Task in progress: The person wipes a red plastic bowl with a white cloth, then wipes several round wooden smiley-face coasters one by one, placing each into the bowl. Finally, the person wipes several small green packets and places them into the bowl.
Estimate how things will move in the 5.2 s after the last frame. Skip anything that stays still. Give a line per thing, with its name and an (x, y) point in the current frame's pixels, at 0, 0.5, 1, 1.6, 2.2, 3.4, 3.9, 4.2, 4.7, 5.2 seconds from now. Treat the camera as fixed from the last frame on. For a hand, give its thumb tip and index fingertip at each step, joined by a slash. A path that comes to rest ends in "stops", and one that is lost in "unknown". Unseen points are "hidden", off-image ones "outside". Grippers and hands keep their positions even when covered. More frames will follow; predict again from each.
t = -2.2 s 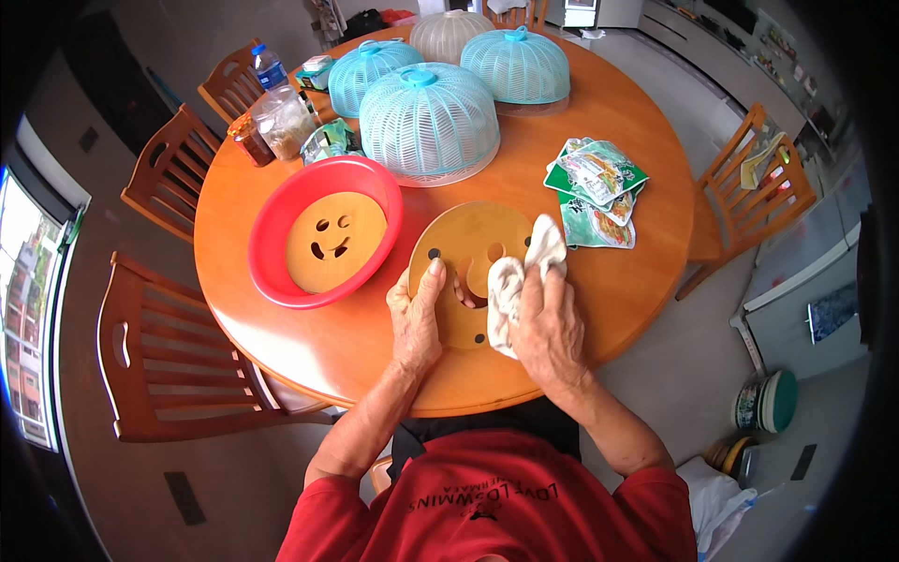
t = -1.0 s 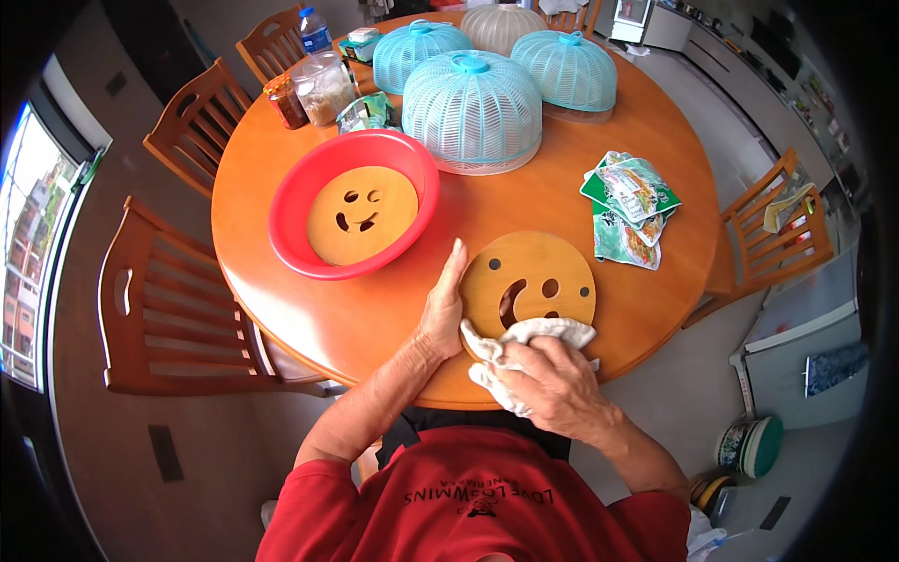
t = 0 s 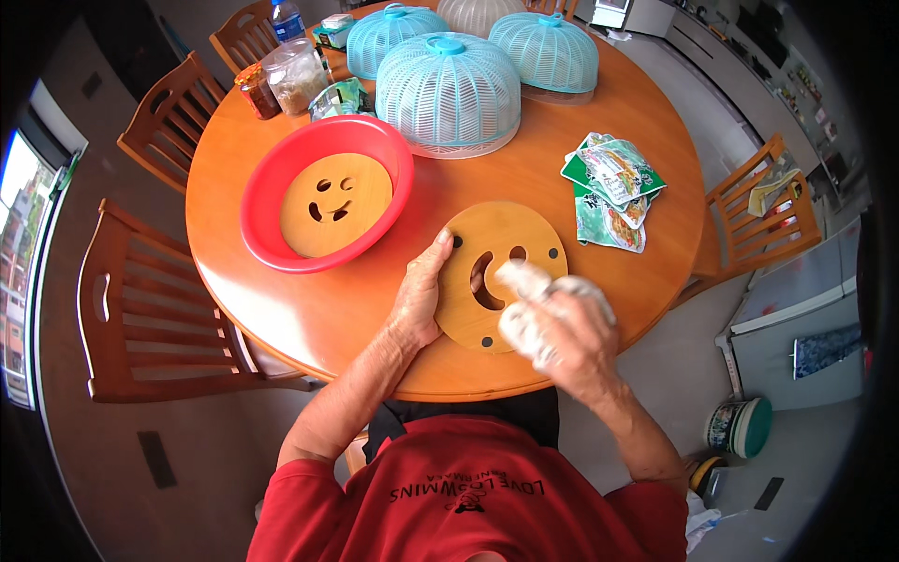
white cloth: (537, 306) (485, 274) (525, 238) (485, 241) (496, 345) (530, 243) (527, 319) (535, 267) (525, 329) (528, 316)
round wooden smiley-face coaster: (500, 275) (502, 266) (500, 278) (503, 277) (543, 306) (505, 273) (504, 260) (520, 278) (494, 231) (333, 171)
left hand: (446, 230)/(470, 230) (421, 219)/(469, 234) (459, 238)/(483, 237) (439, 220)/(485, 229) (511, 279)/(519, 289) (463, 252)/(473, 256) (452, 252)/(466, 254) (490, 274)/(498, 255) (474, 283)/(448, 250) (332, 198)/(341, 154)
right hand: (542, 330)/(537, 306) (477, 314)/(467, 284) (538, 229)/(542, 199) (496, 231)/(503, 196) (495, 372)/(481, 349) (532, 234)/(532, 197) (526, 326)/(536, 296) (538, 272)/(552, 225) (544, 332)/(534, 299) (545, 325)/(543, 289)

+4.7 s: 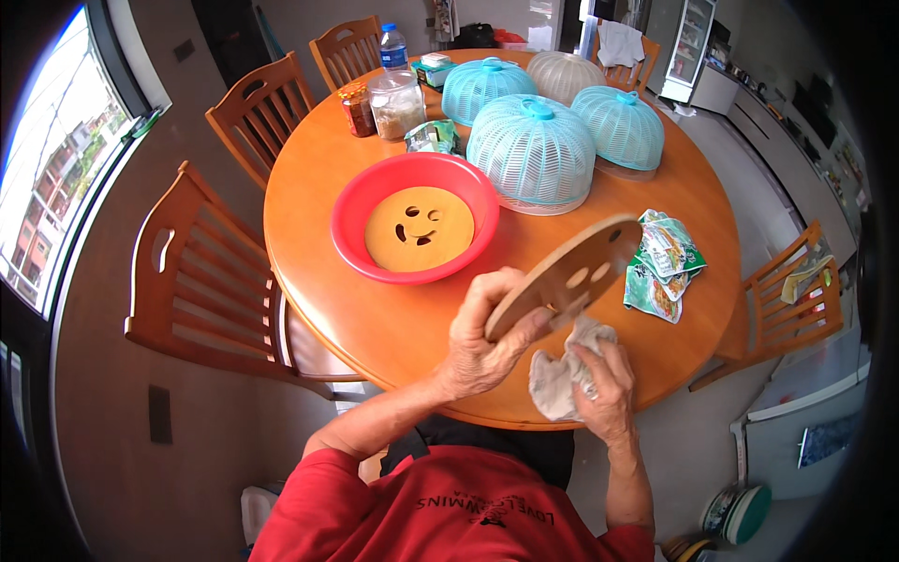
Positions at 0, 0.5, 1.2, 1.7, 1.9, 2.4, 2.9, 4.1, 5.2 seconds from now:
white cloth: (565, 374) (570, 363) (605, 353) (604, 349) (606, 350) (608, 350) (627, 348) (557, 339) (538, 345)
round wooden smiley-face coaster: (565, 278) (428, 201) (422, 227) (415, 229) stops
green food packet: (670, 246) (670, 246) (670, 246) (670, 246) (675, 249) (659, 244) (547, 326) (535, 338) (533, 337)
left hand: (542, 316)/(529, 285) (424, 223)/(441, 188) (439, 241)/(434, 216) (637, 254)/(624, 226) (667, 275)/(640, 219) (641, 228)/(634, 231) (521, 292)/(520, 289) (512, 355)/(518, 311) (509, 362)/(510, 320)
right hand: (581, 380)/(578, 347) (582, 374)/(587, 340) (619, 361)/(627, 335) (613, 362)/(628, 336) (610, 364)/(628, 337) (611, 361)/(629, 337) (639, 349)/(650, 322) (536, 378)/(537, 339) (537, 350)/(532, 326)

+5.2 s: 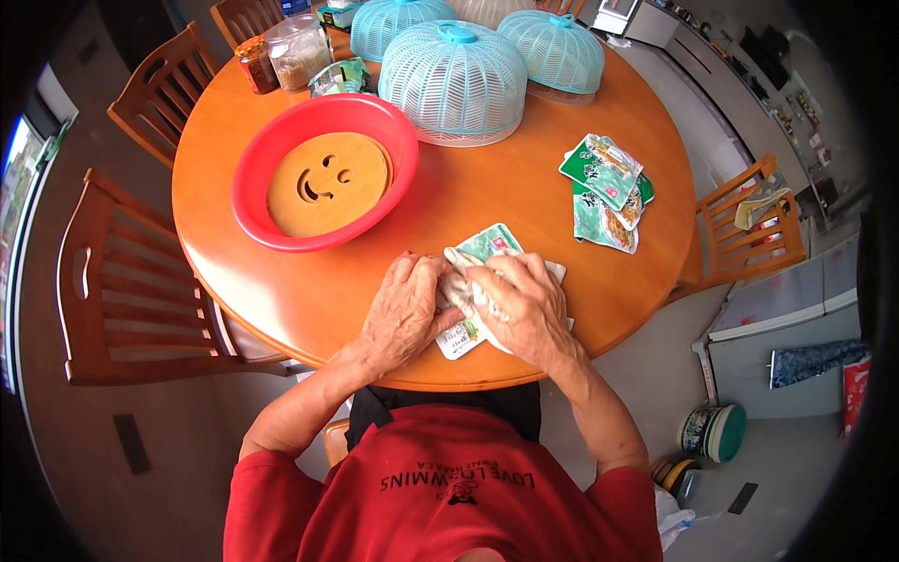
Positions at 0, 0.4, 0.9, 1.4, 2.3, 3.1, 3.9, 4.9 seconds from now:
white cloth: (485, 292) (523, 242) (528, 257) (499, 308) (501, 326) (507, 311) (480, 308) (540, 248)
green food packet: (478, 287) (485, 281) (487, 286) (490, 278) (491, 276) (477, 282) (477, 292) (483, 250)
left hand: (455, 315)/(449, 269) (457, 314)/(456, 266) (462, 330)/(463, 274) (462, 334)/(466, 274) (464, 334)/(466, 273) (475, 237)/(483, 223) (463, 243)/(453, 230) (449, 229)/(429, 236)
right hand: (485, 298)/(474, 272) (520, 234)/(519, 217) (531, 256)/(532, 228) (508, 311)/(495, 285) (506, 334)/(495, 306) (509, 319)/(496, 298) (486, 332)/(469, 316) (537, 253)/(534, 224)

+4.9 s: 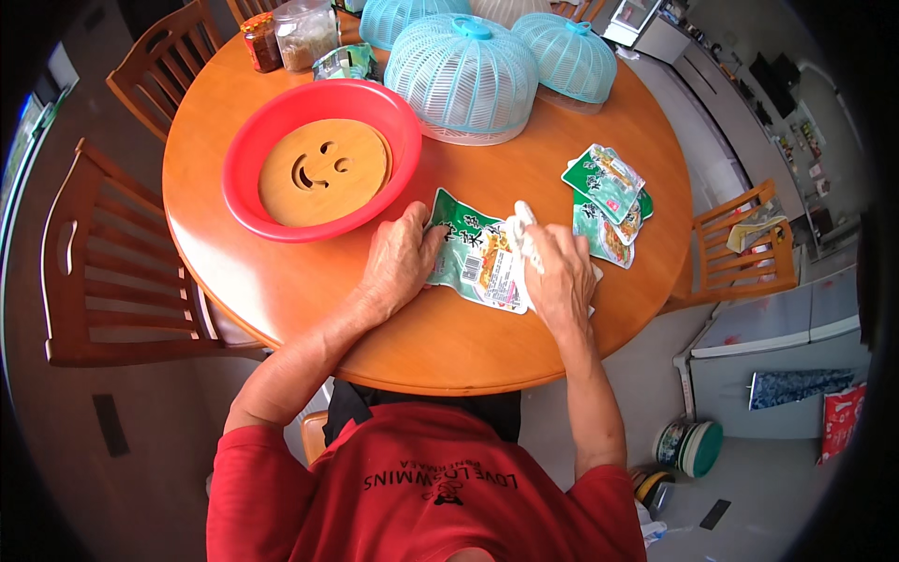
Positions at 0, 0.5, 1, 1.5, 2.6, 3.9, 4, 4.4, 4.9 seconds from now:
white cloth: (534, 256) (533, 306) (490, 245) (487, 283) (534, 289) (478, 311) (474, 293) (469, 281) (518, 259)
left hand: (444, 230)/(422, 235) (448, 240)/(426, 239) (447, 244)/(429, 239) (445, 235)/(427, 243) (439, 228)/(422, 239) (435, 219)/(421, 236) stops
right hand: (531, 260)/(530, 231) (529, 304)/(523, 273) (481, 239)/(477, 216) (490, 277)/(480, 252) (529, 300)/(530, 271) (486, 324)/(469, 294) (487, 293)/(479, 257) (457, 314)/(445, 283) (512, 273)/(518, 239)

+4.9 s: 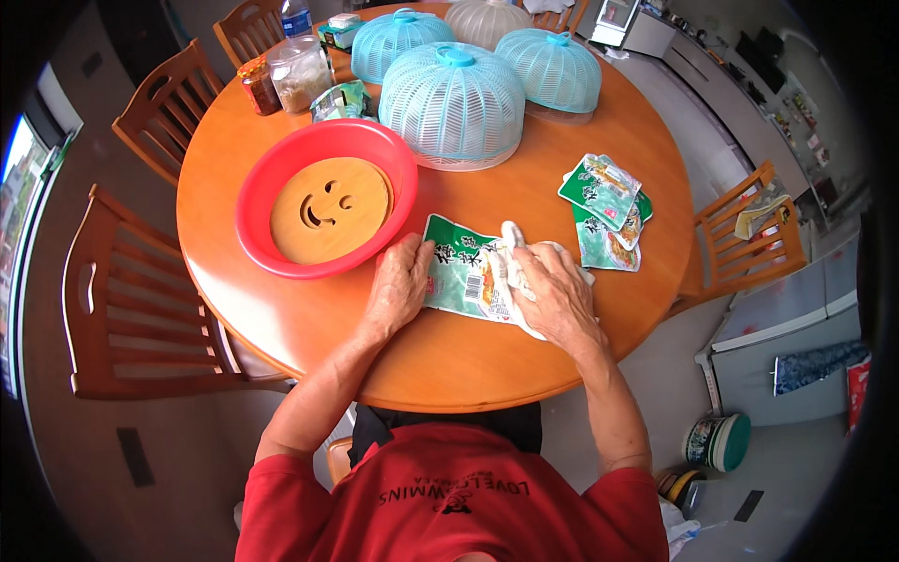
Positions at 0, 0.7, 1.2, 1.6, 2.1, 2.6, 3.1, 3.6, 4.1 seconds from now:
white cloth: (523, 275) (510, 267) (486, 250) (471, 276) (497, 288) (564, 310) (511, 323) (496, 302) (494, 271)
green food packet: (473, 273) (475, 278) (470, 280) (473, 271) (461, 275) (496, 238) (484, 323) (486, 335) (490, 331)
left hand: (433, 242)/(422, 260) (435, 245)/(427, 259) (431, 241)/(435, 256) (425, 228)/(435, 252) (447, 259)/(445, 255) (472, 266)/(471, 260) (462, 384)/(477, 363) stops
right hand: (518, 289)/(520, 256) (500, 270)/(503, 246) (491, 244)/(487, 224) (438, 309)/(426, 291) (501, 299)/(501, 264) (576, 304)/(579, 277) (511, 338)/(505, 309) (507, 301)/(498, 272) (497, 270)/(492, 241)

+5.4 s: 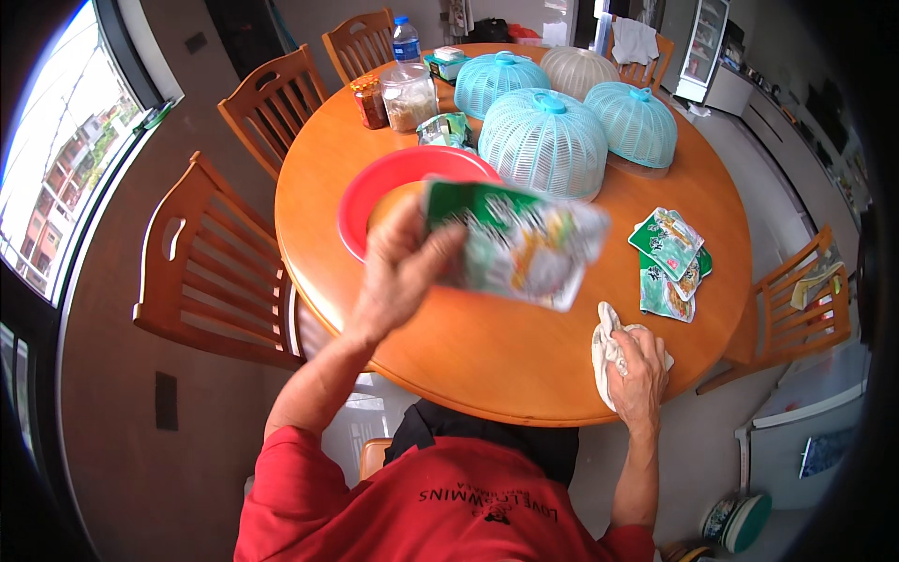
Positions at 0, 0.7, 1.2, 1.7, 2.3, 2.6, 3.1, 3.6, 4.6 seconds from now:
white cloth: (612, 354) (613, 355) (613, 354) (611, 356) (615, 351) (634, 343) (574, 318) (566, 342) (545, 324)
green food packet: (511, 244) (424, 204) (424, 216) stops
green food packet: (666, 243) (666, 243) (666, 243) (669, 243) (621, 247) (570, 307) (548, 338) (555, 346) (548, 345)
left hand: (458, 233)/(462, 209) (392, 198)/(374, 171) (534, 232)/(542, 194) (669, 288)/(667, 245) (591, 279)/(592, 274) (526, 354)/(536, 338) (513, 396)/(525, 379) (519, 396)/(532, 379) (522, 414)/(533, 389)
right hand: (613, 364)/(618, 336) (614, 363)/(618, 338) (606, 360)/(615, 336) (602, 361)/(613, 336) (611, 351)/(624, 332) (631, 355)/(649, 326) (569, 306)/(579, 294) (569, 365)/(564, 343) (533, 338)/(525, 307)

